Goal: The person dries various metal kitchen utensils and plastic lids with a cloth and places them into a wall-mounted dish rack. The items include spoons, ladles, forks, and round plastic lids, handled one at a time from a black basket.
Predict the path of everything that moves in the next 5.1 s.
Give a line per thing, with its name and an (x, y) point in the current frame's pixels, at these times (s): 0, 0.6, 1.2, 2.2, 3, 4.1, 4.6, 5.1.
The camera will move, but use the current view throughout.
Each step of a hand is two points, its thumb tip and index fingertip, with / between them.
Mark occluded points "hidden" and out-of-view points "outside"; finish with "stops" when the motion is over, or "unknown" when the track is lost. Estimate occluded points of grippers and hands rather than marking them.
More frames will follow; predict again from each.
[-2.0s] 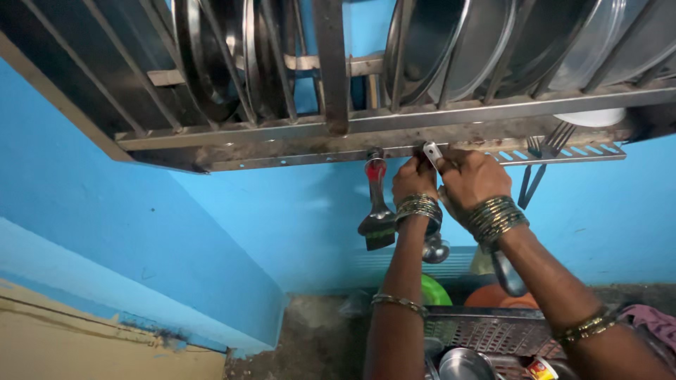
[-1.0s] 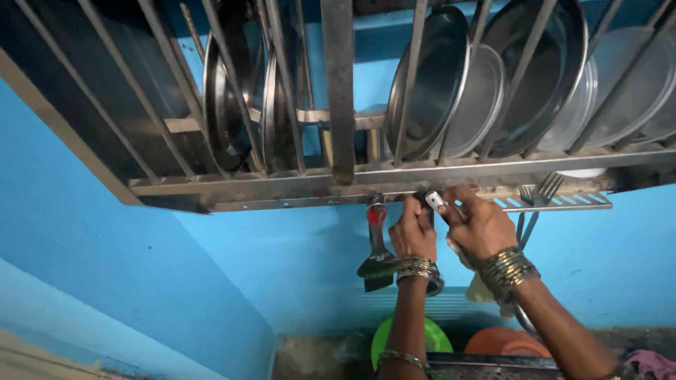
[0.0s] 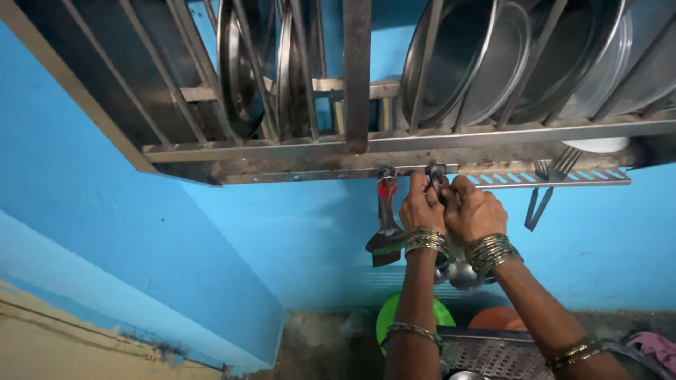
pale yellow drying cloth: (454, 245) (505, 335) outside outside outside outside outside (587, 372)
steel serving spoon: (451, 227) (461, 251) stops
left hand: (434, 187)/(426, 178) (447, 289)/(449, 269) outside outside outside outside outside outside
right hand: (446, 193)/(454, 191) (494, 320)/(491, 290) outside outside outside outside outside (640, 348)/(631, 341)

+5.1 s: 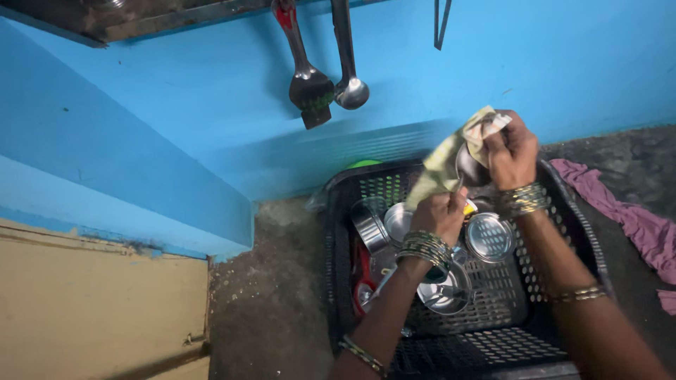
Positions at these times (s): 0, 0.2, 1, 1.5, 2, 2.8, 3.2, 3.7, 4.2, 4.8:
pale yellow drying cloth: (452, 158) (449, 152) (476, 171) (446, 178) (427, 246) (488, 217) (480, 190) (450, 179) (449, 183) (422, 169)
long steel ladle: (461, 188) (462, 184) (440, 167) (477, 167) (448, 223) (426, 177) (441, 166) (448, 138) (397, 156) (389, 125)
left hand: (463, 189)/(460, 208) (464, 187)/(460, 207) (444, 175)/(448, 194) (463, 225)/(457, 196) (396, 131)/(396, 161) (341, 143)/(350, 155) (368, 172)/(380, 177) (416, 176)/(389, 178) (409, 160)/(407, 160) (394, 150)/(393, 152)
right hand: (492, 130)/(488, 126) (500, 132)/(500, 131) (508, 159)/(478, 161) (473, 172)/(462, 173) (438, 195)/(427, 209) (531, 170)/(520, 169) (515, 161)/(494, 160) (451, 165)/(448, 168) (450, 172)/(445, 164) (407, 119)/(410, 99)

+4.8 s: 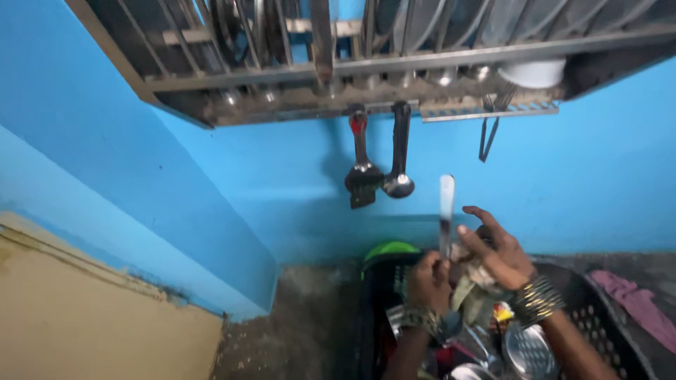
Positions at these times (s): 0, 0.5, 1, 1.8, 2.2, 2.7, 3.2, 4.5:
pale yellow drying cloth: (475, 285) (428, 227) (409, 192) (409, 191) (415, 186) (423, 185) (418, 190) (503, 334)
long steel ladle: (446, 241) (419, 195) (398, 156) (392, 151) (396, 140) (407, 150) (406, 154) (387, 190)
left hand: (446, 261)/(443, 263) (417, 217)/(415, 210) (391, 117)/(387, 110) (393, 119)/(392, 118) (396, 118)/(391, 121) (398, 118)/(399, 118) (400, 121)/(402, 122) (459, 324)/(458, 323)
right hand: (461, 236)/(463, 217) (421, 170)/(421, 161) (401, 134)/(403, 129) (398, 132)/(400, 137) (405, 136)/(402, 130) (404, 125)/(408, 123) (409, 133)/(415, 134) (506, 324)/(496, 297)

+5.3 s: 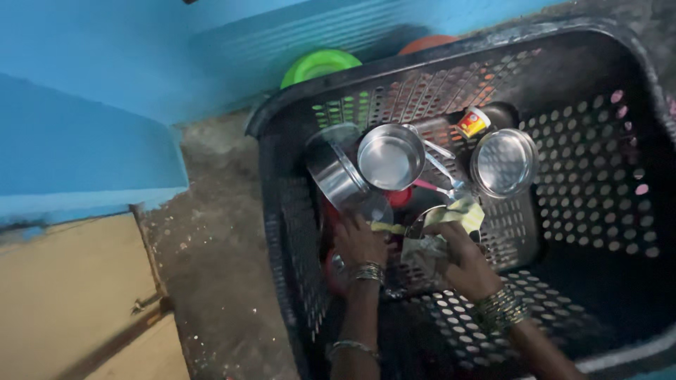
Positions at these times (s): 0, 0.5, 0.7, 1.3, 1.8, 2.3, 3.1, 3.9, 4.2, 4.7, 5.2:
pale yellow drying cloth: (444, 230) (440, 218) (435, 224) (426, 262) (338, 270) outside outside (452, 241) (401, 342) (429, 300) (467, 280)
round clear plastic lid: (370, 213) (370, 206) (367, 213) (408, 232) (340, 284) (371, 318) (359, 255) (411, 263) (400, 296) (408, 343) (423, 297)
left hand: (379, 238)/(357, 220) (392, 216)/(363, 194) (396, 238)/(379, 211) (398, 232)/(413, 212) (300, 264)/(375, 248) (313, 241)/(375, 187) (295, 214)/(324, 175) (401, 208)/(389, 168) (359, 233)/(434, 230) (431, 306)/(413, 278) (409, 261)/(417, 239)
right hand: (435, 265)/(426, 233) (433, 248)/(424, 217) (432, 245)/(438, 213) (431, 275)/(425, 245) (361, 285)/(352, 249) outside outside/(361, 350) (455, 259)/(459, 205) (423, 337)/(401, 289) (406, 237)/(419, 227) (465, 168)/(449, 176)

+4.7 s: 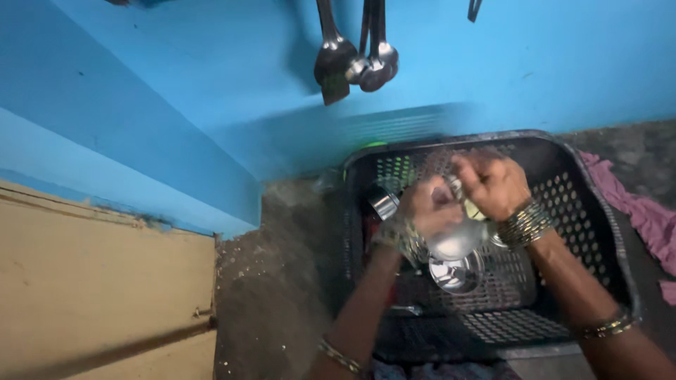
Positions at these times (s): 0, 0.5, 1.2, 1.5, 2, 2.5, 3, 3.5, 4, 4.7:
pale yellow drying cloth: (465, 198) (484, 196) (463, 193) (479, 216) (455, 186) (466, 169) (456, 160) (443, 247) (457, 229) (462, 166)
round clear plastic lid: (452, 227) (462, 201) (441, 170) (445, 188) (448, 207) (455, 178) (449, 181) (440, 177) (449, 189) (452, 170)
left hand: (465, 207)/(455, 200) (457, 174)/(461, 168) (418, 145)/(414, 144) (441, 173)/(446, 152) (453, 192)/(443, 177) (474, 178)/(453, 159) (447, 157)/(456, 140) (425, 148)/(428, 131) (429, 162)/(434, 146) (442, 155)/(459, 154)
right hand: (457, 160)/(461, 167) (484, 137)/(477, 147) (481, 151)/(472, 168) (504, 151)/(486, 163) (446, 173)/(443, 169) (468, 174)/(470, 164) (465, 168)/(464, 151) (463, 209)/(463, 206) (453, 231)/(461, 210) (467, 175)/(464, 145)

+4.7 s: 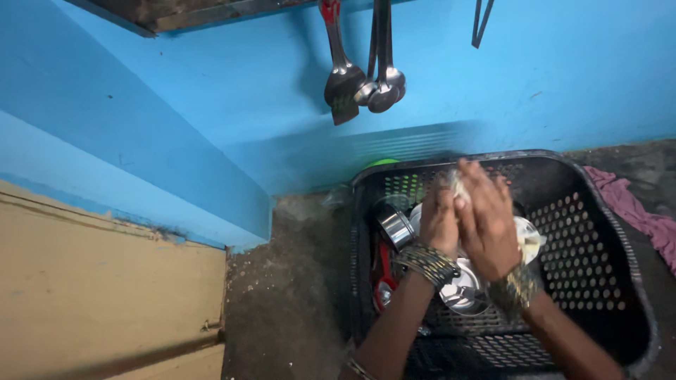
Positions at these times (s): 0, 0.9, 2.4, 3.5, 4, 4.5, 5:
pale yellow drying cloth: (461, 190) (485, 216) (461, 242) (453, 166) (492, 223) (541, 234) outside
round clear plastic lid: (452, 195) (424, 200) (459, 174) (437, 166) (466, 175) (527, 116) outside
left hand: (442, 182)/(458, 181) (418, 191)/(417, 168) (431, 151)/(443, 140) (436, 165)/(459, 152) (422, 171)/(429, 169) (494, 120)/(479, 71) outside
right hand: (465, 199)/(462, 171) (543, 166)/(511, 182) (453, 214)/(448, 213) (447, 189)/(450, 162) (498, 176)/(499, 163) (570, 137)/(568, 132) outside

